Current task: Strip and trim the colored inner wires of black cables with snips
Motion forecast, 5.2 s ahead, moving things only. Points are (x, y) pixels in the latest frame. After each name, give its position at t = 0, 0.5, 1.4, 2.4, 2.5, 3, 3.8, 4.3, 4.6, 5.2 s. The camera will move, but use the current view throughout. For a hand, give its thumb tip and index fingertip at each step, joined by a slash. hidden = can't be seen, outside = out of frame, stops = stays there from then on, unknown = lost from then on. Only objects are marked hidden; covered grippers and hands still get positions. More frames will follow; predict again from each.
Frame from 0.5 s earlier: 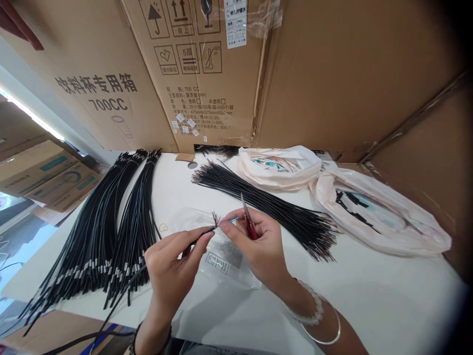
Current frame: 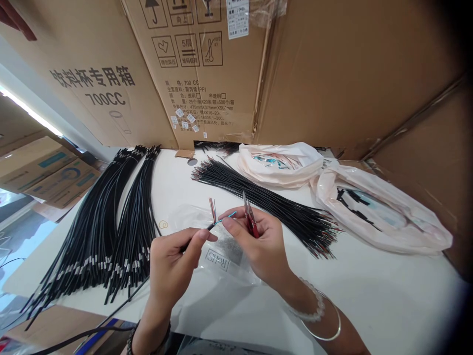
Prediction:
black cable with colored inner wires: (207, 230) (209, 232) (215, 237) (211, 234) (209, 233) (210, 239) (225, 257) (209, 239) (206, 241) (197, 276)
red-handled snips: (250, 217) (250, 218) (260, 226) (241, 215) (243, 219) (247, 240) (259, 245) (253, 217) (244, 224) (251, 259)
left hand: (205, 228)/(212, 241) (206, 225)/(211, 258) (217, 239)/(215, 258) (206, 232)/(207, 225) (205, 231)/(205, 224) (208, 234)/(214, 259) (225, 252)/(216, 287) (206, 240)/(208, 228) (204, 243)/(204, 231) (191, 265)/(193, 263)
right hand: (221, 217)/(217, 223) (222, 218)/(219, 228) (242, 226)/(235, 233) (226, 220)/(241, 243) (227, 222)/(244, 243) (251, 235)/(233, 237) (248, 227)/(232, 242) (231, 212)/(232, 241) (229, 231)/(233, 250) (225, 277)/(231, 293)

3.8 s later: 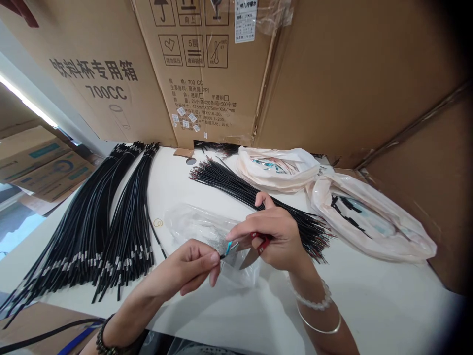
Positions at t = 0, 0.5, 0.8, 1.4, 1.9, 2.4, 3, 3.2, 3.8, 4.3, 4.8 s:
black cable with colored inner wires: (221, 257) (206, 238) (203, 240) (192, 275) (179, 224) (188, 230) (200, 236) (202, 239) (206, 241) (199, 247) (192, 265)
red-handled snips: (255, 247) (251, 218) (242, 225) (248, 260) (259, 229) (246, 230) (246, 225) (238, 226) (238, 225) (241, 234) (232, 253)
left hand: (221, 253)/(210, 288) (202, 240)/(205, 228) (200, 243)/(201, 230) (185, 265)/(188, 262) (175, 228)/(194, 242) (181, 231)/(191, 263) (196, 232)/(198, 268) (198, 234)/(193, 276) (197, 240)/(200, 249) (187, 247)/(198, 246) (176, 254)/(192, 259)
right hand: (245, 228)/(228, 242) (229, 212)/(229, 242) (226, 231)/(230, 250) (221, 277)/(227, 293) (241, 242)/(241, 237) (230, 230)/(236, 236) (233, 230)/(236, 219) (233, 229)/(235, 217) (233, 227)/(235, 216) (241, 237)/(238, 221) (233, 256)/(230, 236)

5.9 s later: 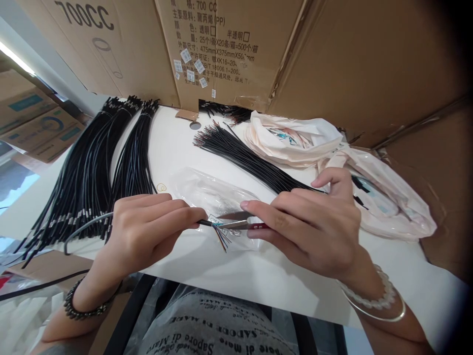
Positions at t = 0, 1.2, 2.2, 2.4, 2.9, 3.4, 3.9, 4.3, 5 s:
black cable with colored inner wires: (205, 223) (201, 225) (199, 233) (200, 234) (200, 241) (201, 244) (201, 246) (199, 249) (199, 239)
red-handled snips: (246, 221) (243, 228) (239, 230) (238, 232) (235, 237) (233, 242) (233, 244) (233, 249) (233, 242)
left hand: (189, 213)/(201, 219) (185, 214)/(202, 218) (178, 234)/(204, 220) (182, 224)/(200, 221) (190, 224)/(205, 237) (197, 228)/(203, 249) (200, 235)/(203, 251) (196, 241)/(204, 262) (196, 237)/(207, 252)
right hand: (247, 223)/(246, 205) (251, 228)/(244, 210) (243, 235)/(243, 207) (243, 236)/(242, 212) (243, 232)/(234, 221) (238, 236)/(235, 224) (240, 236)/(235, 230) (239, 234)/(232, 231) (237, 243)/(234, 224)

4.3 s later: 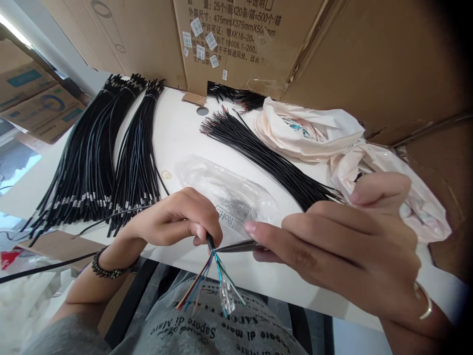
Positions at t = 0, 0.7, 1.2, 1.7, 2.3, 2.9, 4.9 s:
black cable with colored inner wires: (211, 243) (212, 232) (210, 235) (216, 240) (220, 244) (218, 207) (216, 211)
red-handled snips: (250, 246) (249, 238) (245, 241) (254, 246) (256, 252) (284, 229) (242, 237)
left hand: (209, 235)/(215, 257) (211, 231)/(219, 247) (211, 234)/(220, 250) (214, 239)/(218, 258) (220, 240)/(218, 260) (207, 204)/(215, 203) (205, 213)/(191, 234)
right hand: (257, 230)/(249, 227) (254, 239)/(250, 219) (252, 238)/(247, 222) (262, 237)/(254, 227) (267, 241)/(263, 237) (255, 206)/(272, 204) (236, 202)/(222, 196)

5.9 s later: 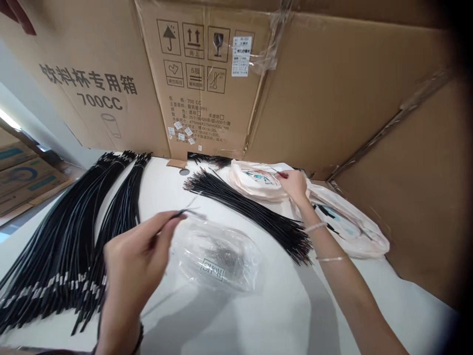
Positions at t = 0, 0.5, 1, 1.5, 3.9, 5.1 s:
black cable with colored inner wires: (176, 216) (196, 230) (196, 249) (195, 253) hidden (206, 252)
red-handled snips: (283, 176) (273, 178) (228, 252) (224, 253) (216, 268) (225, 251)
left hand: (184, 224)/(188, 219) (192, 235)/(201, 226) (197, 247)/(206, 240) (199, 248)/(205, 248) unknown
right hand: (274, 176)/(276, 179) (264, 176)/(263, 180) (223, 265)/(227, 243) (226, 257)/(230, 246) (220, 268)/(224, 264) (218, 253)/(227, 264)

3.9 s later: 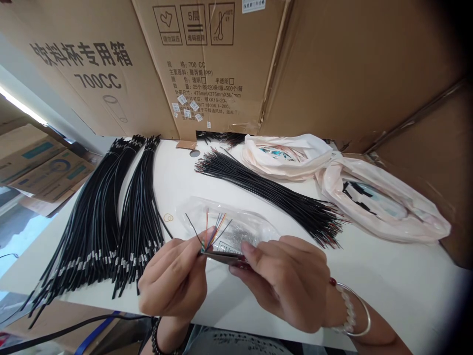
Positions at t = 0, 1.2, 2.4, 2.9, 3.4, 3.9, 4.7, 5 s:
black cable with colored inner wires: hidden (221, 233) (209, 243) (210, 241) (211, 241) (211, 243) (215, 239) (216, 239)
red-handled snips: (231, 258) (241, 233) (228, 245) (232, 242) (233, 242) (235, 244) (238, 241) (243, 240)
right hand: (236, 260)/(240, 253) (234, 235)/(244, 245) (229, 250)/(235, 243) (231, 245)/(237, 244) (231, 245)/(238, 246) (231, 247)/(241, 252) (231, 240)/(241, 247) (239, 240)/(245, 244)

